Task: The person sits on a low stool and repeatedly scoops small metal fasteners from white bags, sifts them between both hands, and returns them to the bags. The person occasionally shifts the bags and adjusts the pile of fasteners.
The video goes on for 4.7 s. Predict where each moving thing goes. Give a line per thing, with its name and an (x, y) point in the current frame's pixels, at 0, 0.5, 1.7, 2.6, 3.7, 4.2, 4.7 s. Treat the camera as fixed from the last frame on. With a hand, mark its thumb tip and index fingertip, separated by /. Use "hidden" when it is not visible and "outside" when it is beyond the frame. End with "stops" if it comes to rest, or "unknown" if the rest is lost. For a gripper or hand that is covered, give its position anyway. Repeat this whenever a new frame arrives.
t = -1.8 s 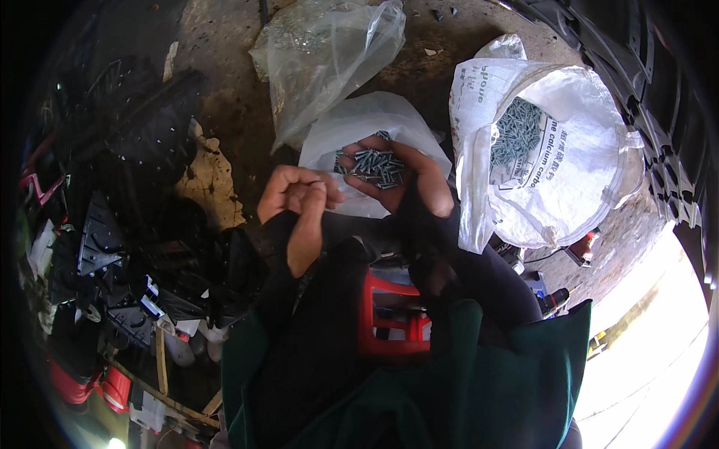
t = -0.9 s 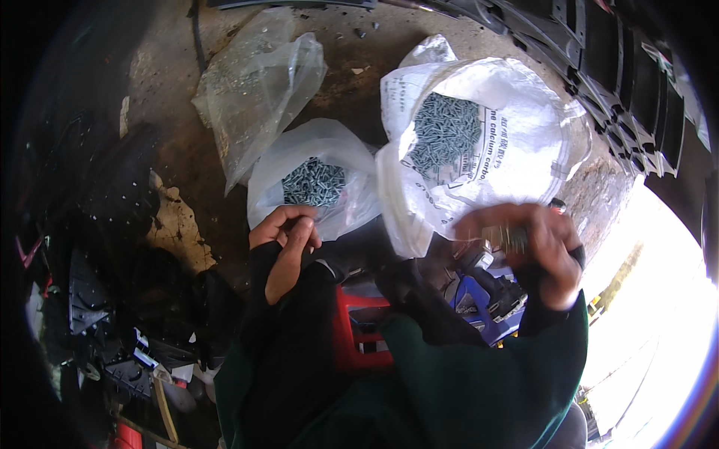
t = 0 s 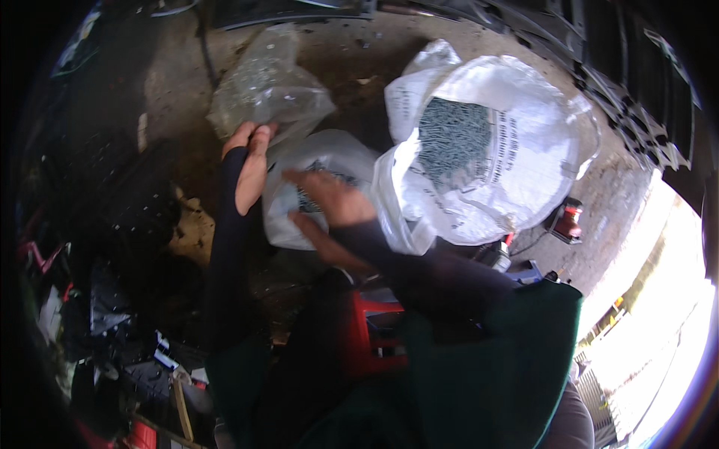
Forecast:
clear plastic bag of small fasteners: (270, 90) (251, 82) (260, 116) stops
small white plastic bag of screws: (317, 189) (317, 189) (337, 194) (319, 195) stops
handful of silver screws: hidden hidden hidden (349, 202) (313, 221) (317, 226) (304, 232)
left hand: (263, 129)/(268, 126) (241, 100)/(237, 91) (326, 210)/(319, 197) (303, 198)/(334, 195) (297, 209)/(312, 192) (300, 209)/(325, 193) (286, 214)/(310, 207)
right hand: (296, 213)/(292, 174) (289, 110)/(301, 102) (342, 145)/(332, 137) (364, 181)/(344, 177) (381, 173)/(340, 182) (346, 186)/(328, 191) (362, 171)/(331, 187)

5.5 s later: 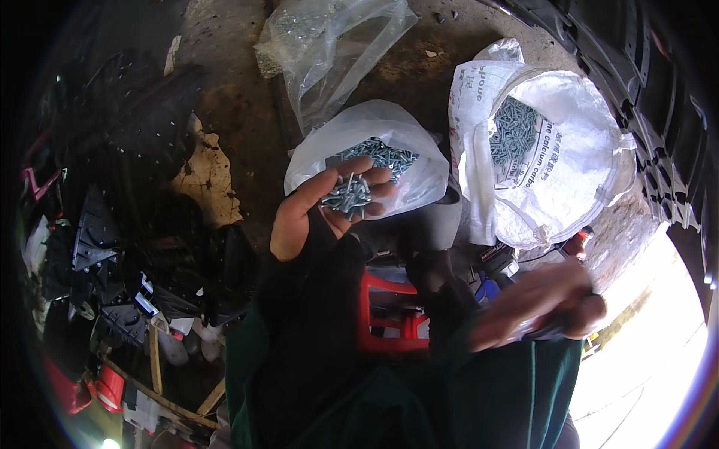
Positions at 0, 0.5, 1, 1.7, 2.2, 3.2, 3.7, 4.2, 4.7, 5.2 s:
handful of silver screws: (348, 195) (349, 187) (355, 203) (366, 187) (385, 193) hidden hidden hidden hidden hidden
left hand: (327, 172)/(361, 162) (326, 166)/(358, 155) (332, 182)/(357, 171) (319, 173)/(364, 174) (299, 193)/(335, 186) (406, 168)/(411, 161) (352, 160)/(373, 159) (354, 164)/(373, 149) (348, 169)/(367, 160) (334, 173)/(362, 166)
right hand: (571, 320)/(502, 319) (465, 327)/(445, 278) (373, 150)/(340, 166) (383, 146)/(347, 159) (387, 164)/(351, 184) (475, 332)/(450, 301) (395, 172)/(381, 161) (389, 135)/(359, 150) (394, 149)/(365, 150) (411, 166)/(372, 156)

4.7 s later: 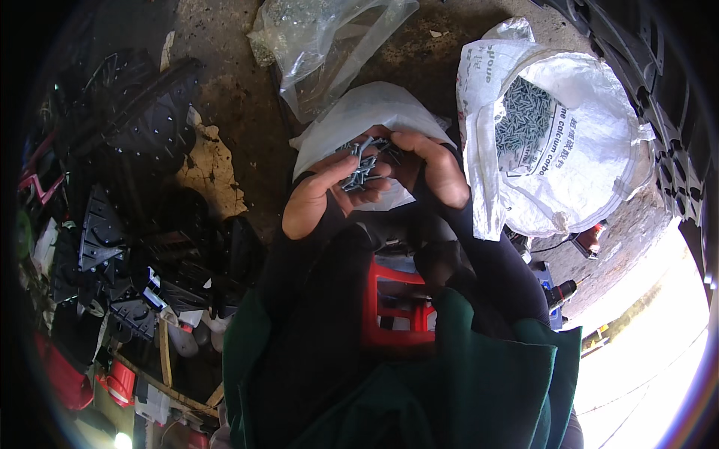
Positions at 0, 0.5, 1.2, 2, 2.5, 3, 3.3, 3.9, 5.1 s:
handful of silver screws: (363, 166) (359, 181) (372, 190) (385, 180) (385, 176) (389, 172) (383, 181) hidden (389, 168)
left hand: (350, 157)/(370, 147) (334, 162)/(366, 154) (352, 174)/(384, 167) (371, 191)/(382, 171) (370, 185)/(379, 165) (373, 195)/(389, 176) (388, 201)/(406, 183) (401, 196)/(415, 170) (335, 168)/(344, 150)
right hand: (399, 135)/(369, 136) (417, 154)/(375, 143) (407, 152)/(374, 155) (393, 149)/(366, 159) (392, 146)/(362, 159) (392, 148)/(364, 162) (391, 155)/(365, 165) (388, 152)/(366, 160) (407, 141)/(372, 145)

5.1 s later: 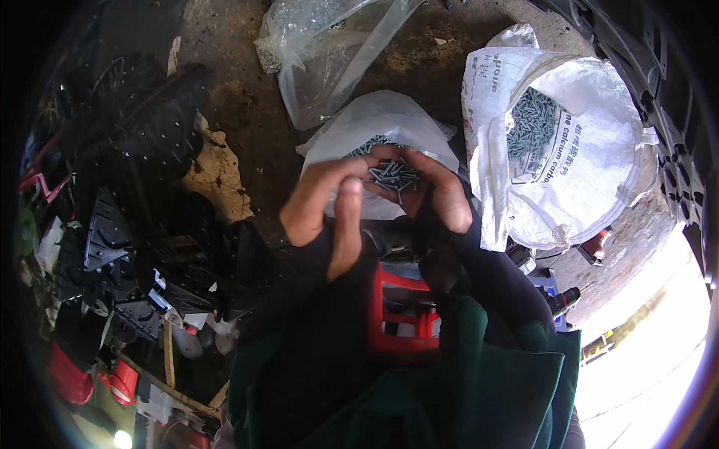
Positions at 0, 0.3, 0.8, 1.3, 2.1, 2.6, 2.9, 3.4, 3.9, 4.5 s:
handful of silver screws: (393, 176) (402, 186) (387, 178) (374, 172) (368, 173) (365, 175) (366, 175) (369, 176) (372, 171) (366, 191)
left hand: (340, 176)/(349, 158) (349, 149)/(383, 151) (365, 148)/(406, 149) (363, 146)/(398, 143) (353, 144)/(386, 137) (354, 149)/(389, 143) (349, 148)/(388, 140) (362, 154)/(395, 145) (376, 159)/(391, 145) (345, 169)/(377, 156)
right hand: (412, 149)/(376, 153) (416, 168)/(379, 166) (407, 192)/(370, 167) (392, 189)/(388, 172) (391, 188)/(387, 174) (390, 181)/(392, 174) (393, 177)/(393, 168) (392, 180)/(393, 166) (378, 54)/(388, 49) (402, 154)/(387, 149)

